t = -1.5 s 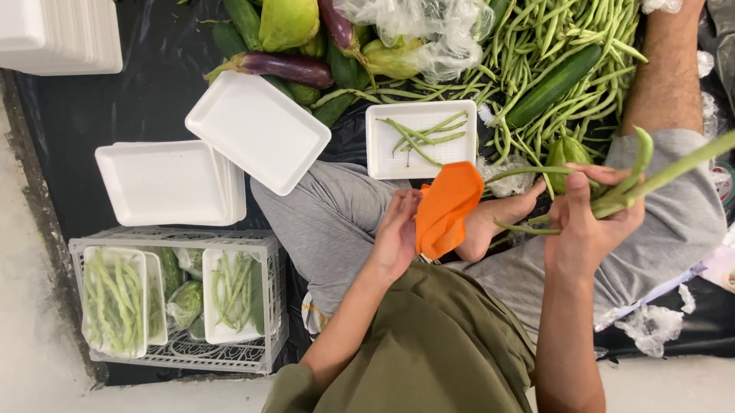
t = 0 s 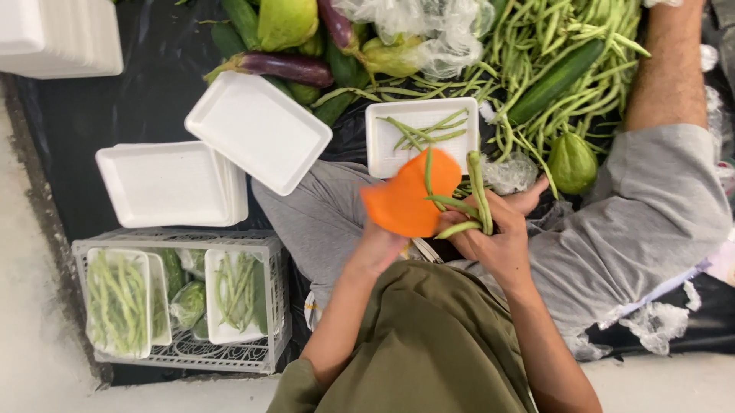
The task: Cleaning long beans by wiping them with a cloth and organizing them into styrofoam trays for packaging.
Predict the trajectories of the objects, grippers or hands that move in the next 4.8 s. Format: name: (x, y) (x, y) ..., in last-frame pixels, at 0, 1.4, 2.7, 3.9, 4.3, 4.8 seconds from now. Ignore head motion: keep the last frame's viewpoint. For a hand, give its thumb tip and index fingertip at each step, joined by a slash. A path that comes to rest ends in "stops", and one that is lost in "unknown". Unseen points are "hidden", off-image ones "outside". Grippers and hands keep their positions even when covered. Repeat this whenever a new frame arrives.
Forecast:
orange cloth: (411, 197) (429, 222) (439, 228) (432, 240) (395, 204) (439, 193)
bunch of long beans: (473, 206) (573, 186) (535, 178) (497, 190) (493, 186) (490, 176)
left hand: (359, 186)/(390, 189) (416, 222)/(430, 214) (423, 214)/(439, 230) (415, 229)/(418, 239) (387, 206)/(400, 193) (435, 216)/(431, 170)
right hand: (444, 212)/(446, 208) (526, 187)/(531, 179) (492, 179)/(488, 168) (495, 168)/(493, 168) (484, 173)/(467, 183) (468, 171)/(460, 173)

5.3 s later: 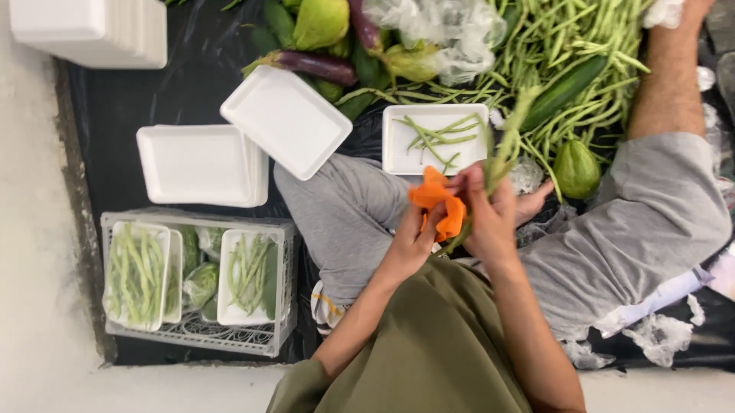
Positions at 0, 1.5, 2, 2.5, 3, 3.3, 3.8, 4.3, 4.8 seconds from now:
orange cloth: (439, 203) (428, 183) (460, 190) (455, 197) (441, 219) (430, 220) (472, 206) (447, 228) (456, 232)
bunch of long beans: (496, 170) (522, 169) (497, 182) (508, 182) (513, 167) (600, 147) (520, 158) (629, 145) (511, 160)
left hand: (433, 209)/(449, 189) (425, 183)/(438, 167) (450, 190)/(469, 182) (453, 200)/(467, 208) (423, 233)/(447, 220) (429, 242)/(439, 230) (463, 203)/(477, 208) (428, 226)/(435, 210) (442, 216)/(457, 204)
right hand: (473, 172)/(464, 178) (507, 177)/(497, 180) (472, 197)/(471, 185) (471, 192)/(474, 188) (482, 176)/(480, 171) (569, 135)/(571, 138) (489, 185)/(488, 167) (608, 134)/(604, 135) (475, 168)/(477, 154)

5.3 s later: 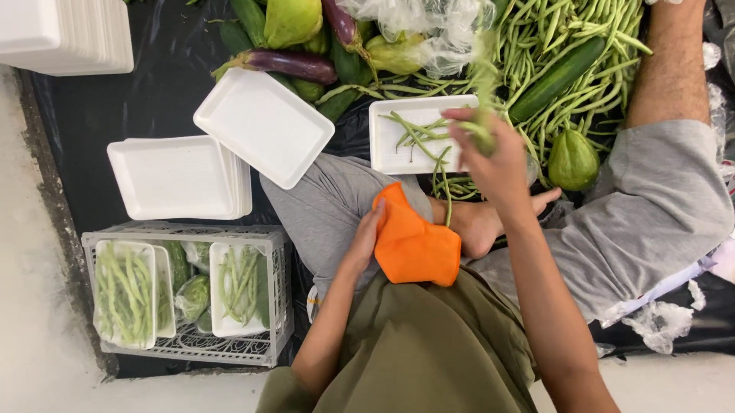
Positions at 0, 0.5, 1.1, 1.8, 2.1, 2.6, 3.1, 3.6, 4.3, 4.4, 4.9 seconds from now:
orange cloth: (415, 241) (415, 239) (432, 232) stops
bunch of long beans: (483, 115) (495, 124) (444, 160) (470, 159) (479, 160) (451, 170) (443, 169) (469, 169) (517, 171) (518, 168) (503, 167)
single green bean: (442, 124) (350, 148) (340, 140) (420, 141) hidden hidden hidden hidden hidden hidden hidden
left hand: (383, 199)/(390, 204) (392, 196)/(394, 206) (357, 163)/(369, 145) (413, 142)/(402, 140) (410, 158)/(407, 143) (433, 137)/(421, 137) (434, 145)/(424, 149) (431, 135)/(418, 131) (416, 184)/(428, 185) (429, 184)/(437, 185) (467, 198)/(468, 204)
right hand: (454, 131)/(451, 114) (471, 136)/(469, 139) (435, 176)/(431, 173) (459, 170)/(452, 170) (456, 174)/(468, 182) (439, 191)/(453, 199) (431, 189)/(448, 194) (454, 178)/(462, 184) (496, 176)/(494, 167) (503, 174)/(491, 167) (473, 174)/(477, 168)

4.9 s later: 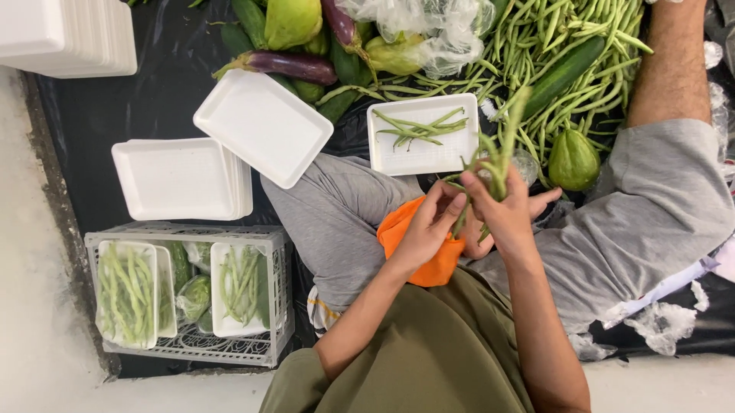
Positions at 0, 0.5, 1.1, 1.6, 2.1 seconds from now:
orange cloth: (420, 243) (439, 238) (425, 190) (390, 159) (443, 232)
bunch of long beans: (500, 166) (540, 163) (552, 166) (533, 166) (476, 179)
left hand: (463, 198)/(465, 203) (439, 256)/(430, 214) (409, 213)/(406, 214) (391, 218)/(393, 224) (438, 207)/(451, 226)
right hand: (469, 174)/(474, 167) (511, 165)/(512, 166) (510, 170)/(519, 170) (487, 188)/(498, 185) (462, 209)/(461, 196)

